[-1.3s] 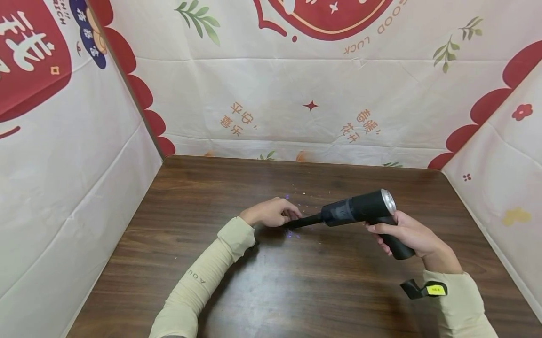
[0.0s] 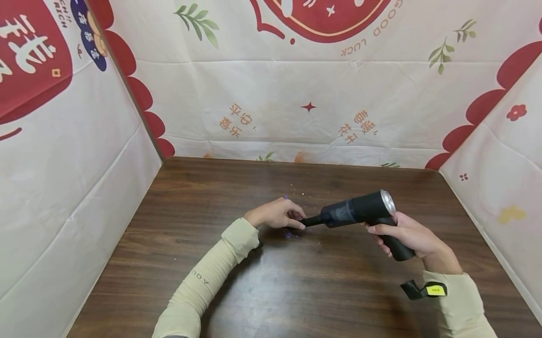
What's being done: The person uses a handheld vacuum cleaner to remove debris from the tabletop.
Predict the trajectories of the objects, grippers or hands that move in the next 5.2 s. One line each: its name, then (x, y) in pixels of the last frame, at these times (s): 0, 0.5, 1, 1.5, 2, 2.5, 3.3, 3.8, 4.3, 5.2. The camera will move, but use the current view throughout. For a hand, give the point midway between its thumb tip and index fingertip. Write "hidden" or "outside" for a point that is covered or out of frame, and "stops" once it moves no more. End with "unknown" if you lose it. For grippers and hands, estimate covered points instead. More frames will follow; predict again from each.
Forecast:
left hand: (313, 226) (312, 225) (315, 225) (316, 225) (313, 226) (312, 227) (332, 214) (336, 215) (338, 220) (345, 222)

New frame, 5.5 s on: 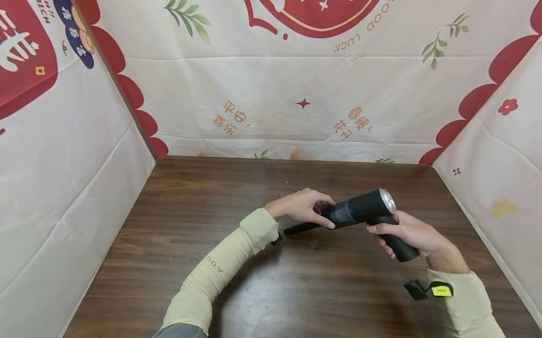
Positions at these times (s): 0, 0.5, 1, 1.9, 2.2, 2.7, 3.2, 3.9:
left hand: (343, 219) (347, 219) (348, 219) (340, 218) (323, 223) (306, 224) (299, 223) (303, 217)

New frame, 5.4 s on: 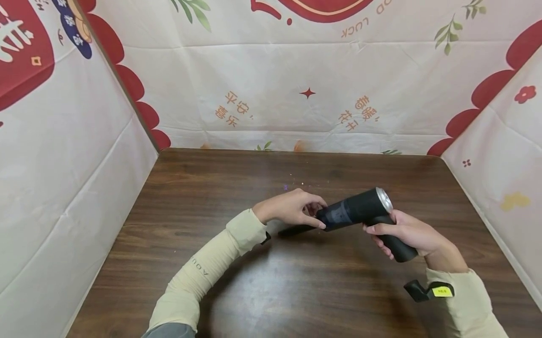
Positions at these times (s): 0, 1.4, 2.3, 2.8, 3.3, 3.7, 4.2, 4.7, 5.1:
black handheld vacuum cleaner: (357, 209) (371, 212) (388, 209) (382, 207) (377, 208) (373, 208) (374, 207) (371, 205) (372, 203)
left hand: (334, 218) (346, 220) (363, 214) (357, 211) (353, 211) (350, 213) (350, 210) stops
right hand: (377, 231) (391, 236) (408, 232) (399, 230) (394, 230) (391, 229) (390, 228) stops

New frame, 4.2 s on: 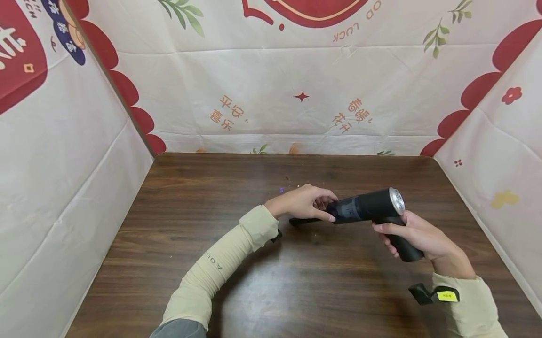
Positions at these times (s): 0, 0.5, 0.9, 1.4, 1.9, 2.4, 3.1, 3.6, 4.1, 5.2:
black handheld vacuum cleaner: (368, 207) (365, 205) (366, 203) (370, 204) (374, 205) (380, 208) (386, 212) (393, 218) (400, 221) (399, 209)
left hand: (345, 211) (343, 209) (344, 207) (347, 208) (351, 209) (357, 211) (362, 214) (368, 222) (374, 224) (372, 207)
right hand: (384, 228) (381, 227) (382, 225) (386, 226) (391, 228) (398, 231) (404, 234) (413, 243) (420, 246) (416, 232)

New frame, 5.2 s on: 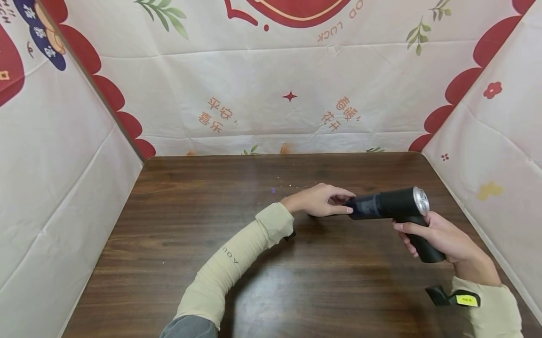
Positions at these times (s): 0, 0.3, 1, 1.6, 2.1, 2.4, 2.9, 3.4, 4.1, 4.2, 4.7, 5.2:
black handheld vacuum cleaner: (388, 205) (386, 203) (376, 199) (368, 197) (361, 196) (358, 197) (356, 198) (356, 196) (350, 193) (348, 193) (343, 192) (336, 191)
left hand: (362, 204) (362, 202) (352, 198) (345, 195) (339, 195) (337, 196) (334, 197) (334, 195) (330, 193) (329, 192) (324, 191) (319, 189)
right hand: (405, 227) (403, 225) (392, 220) (383, 217) (377, 217) (374, 217) (372, 217) (371, 216) (365, 213) (364, 213) (359, 212) (352, 210)

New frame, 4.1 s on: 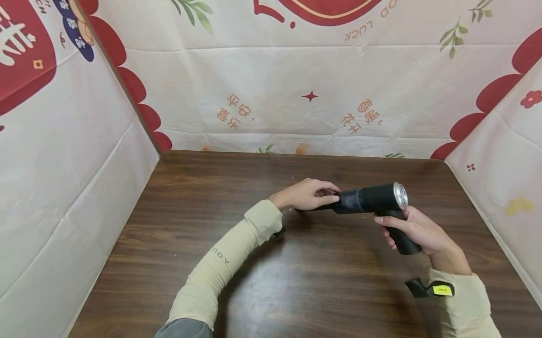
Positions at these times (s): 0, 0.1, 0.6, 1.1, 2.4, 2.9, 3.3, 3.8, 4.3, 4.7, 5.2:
black handheld vacuum cleaner: (370, 199) (368, 199) (362, 198) (356, 196) (352, 193) (351, 190) (349, 188) (347, 188) (349, 186) (349, 184) (348, 182)
left hand: (348, 197) (347, 197) (342, 195) (337, 193) (332, 190) (333, 186) (331, 183) (330, 183) (331, 180) (332, 178) (331, 173)
right hand: (385, 221) (384, 221) (379, 219) (372, 217) (367, 213) (365, 210) (362, 209) (361, 209) (362, 207) (362, 205) (361, 201)

